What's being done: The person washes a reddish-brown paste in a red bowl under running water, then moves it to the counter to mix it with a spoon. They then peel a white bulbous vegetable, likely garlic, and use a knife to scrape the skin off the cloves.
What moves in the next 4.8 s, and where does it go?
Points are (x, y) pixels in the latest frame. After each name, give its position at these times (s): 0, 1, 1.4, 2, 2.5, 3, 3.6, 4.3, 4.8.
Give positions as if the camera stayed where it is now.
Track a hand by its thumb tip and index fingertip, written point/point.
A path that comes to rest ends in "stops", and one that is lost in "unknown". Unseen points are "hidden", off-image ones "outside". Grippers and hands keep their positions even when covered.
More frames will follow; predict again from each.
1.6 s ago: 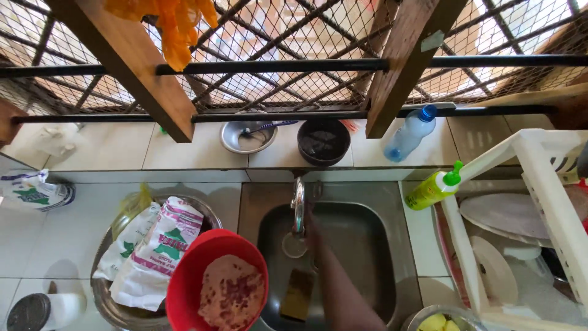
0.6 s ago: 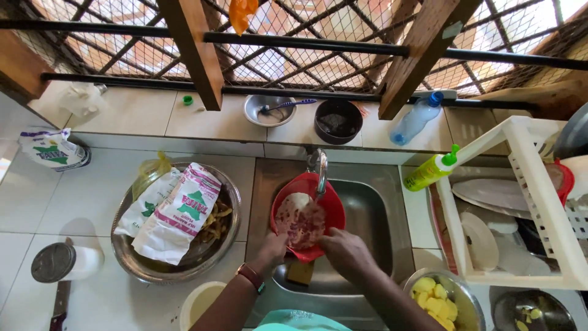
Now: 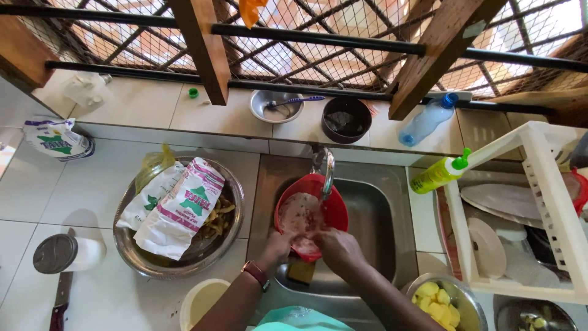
metal spoon: (308, 233) (314, 243) (329, 237) hidden hidden hidden (312, 214) (328, 218) (318, 210)
left hand: (301, 232)/(301, 234) (292, 236)/(286, 235) (296, 238)/(288, 236) (294, 239)/(284, 231) (291, 239)/(292, 243) (295, 236)/(278, 224) (291, 239)/(282, 225) (295, 235)/(287, 229) (290, 234)/(282, 228)
right hand: (317, 242)/(316, 251) (327, 253)/(330, 257) (342, 238)/(345, 255) (319, 240)/(319, 247) (311, 240)/(317, 249) (319, 234)/(316, 237) (322, 222)/(316, 224) (344, 226)/(340, 228) (329, 220)/(325, 218)

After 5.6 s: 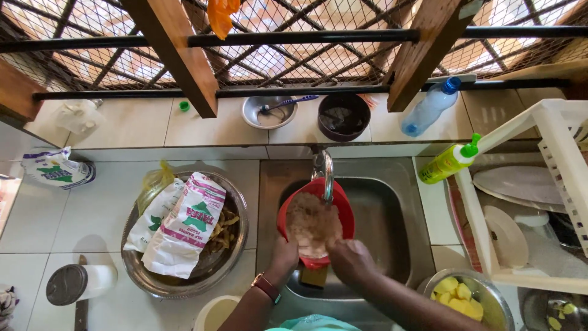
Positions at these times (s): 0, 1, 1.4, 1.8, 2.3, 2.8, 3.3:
red plastic bowl: (316, 221) (316, 230) (316, 227) (316, 231) (312, 227) (313, 236) (313, 238)
metal spoon: hidden (325, 209) (326, 214) (328, 218) (331, 247) outside outside
left hand: (293, 234)/(297, 240) (299, 247)/(288, 234) (294, 251)/(292, 236) (294, 241)/(287, 240) (290, 250)/(294, 254) (291, 259)/(289, 245) (290, 258)/(285, 246)
right hand: (337, 254)/(334, 254) (340, 225)/(331, 218) (327, 266)/(319, 261) (343, 230)/(336, 222) (336, 248)/(348, 252) (328, 182)/(334, 191) (305, 187)/(326, 174)

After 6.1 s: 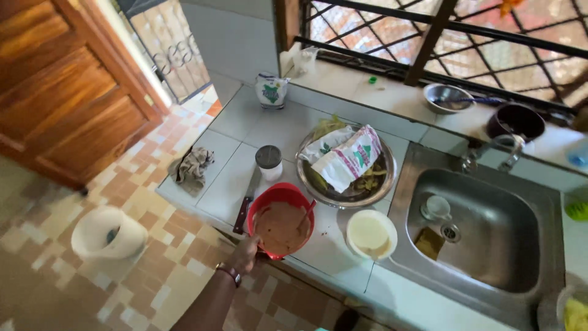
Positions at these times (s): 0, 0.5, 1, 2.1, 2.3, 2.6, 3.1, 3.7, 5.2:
red plastic bowl: (280, 220) (286, 214) (280, 211) (268, 202) (272, 204) (268, 201) (270, 202) (269, 202) (264, 197)
metal spoon: (306, 215) (306, 215) (306, 215) (298, 222) (282, 229) (275, 214) (267, 220) (276, 215) (294, 218)
left hand: (263, 239)/(260, 243) (266, 241)/(276, 214) (254, 249)/(260, 195) (247, 230)/(263, 177) (251, 229)/(263, 177) (248, 227)/(263, 179) (245, 228)/(260, 180) (244, 228)/(261, 184) (241, 224)/(256, 178)

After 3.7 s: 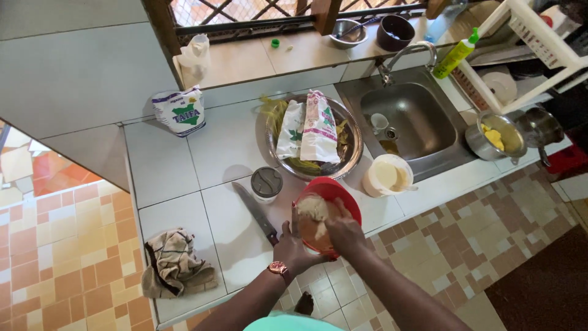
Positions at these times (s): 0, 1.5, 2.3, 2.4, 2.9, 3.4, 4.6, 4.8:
metal spoon: (322, 221) (331, 210) (336, 200) (333, 199) (329, 231) (335, 225) (340, 203) (330, 212)
right hand: (336, 225)/(327, 216) (340, 216)/(341, 211) (347, 201)/(350, 208) (347, 197)/(352, 204) (332, 231)/(337, 238) (341, 230)/(342, 239) (342, 208)/(345, 215) (340, 221)/(342, 223)

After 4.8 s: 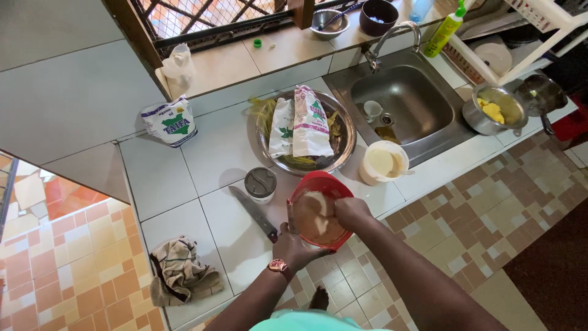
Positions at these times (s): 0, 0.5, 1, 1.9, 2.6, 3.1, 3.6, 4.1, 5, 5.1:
metal spoon: (330, 206) (326, 205) (329, 217) (329, 217) (330, 197) (328, 219) (324, 206) (323, 219) (329, 207) (322, 223)
right hand: (340, 214)/(342, 215) (332, 213)/(337, 216) (334, 214)/(334, 215) (335, 214)/(334, 217) (338, 207)/(337, 210) (330, 216)/(332, 220) (330, 214)/(331, 217) (332, 213)/(329, 218) (334, 209)/(337, 217) (321, 218)/(328, 226)

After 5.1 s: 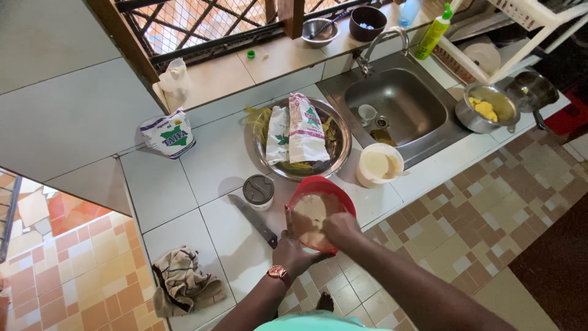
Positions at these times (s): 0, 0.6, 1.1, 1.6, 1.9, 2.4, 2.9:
metal spoon: (321, 229) (326, 217) (325, 204) (310, 227) (327, 215) (314, 211) (307, 219)
right hand: (319, 224)/(327, 231) (346, 225)/(339, 217) (336, 215)/(330, 205) (317, 227)/(315, 233) (332, 208)/(329, 224) (320, 212)/(320, 219) (313, 219)/(312, 224)

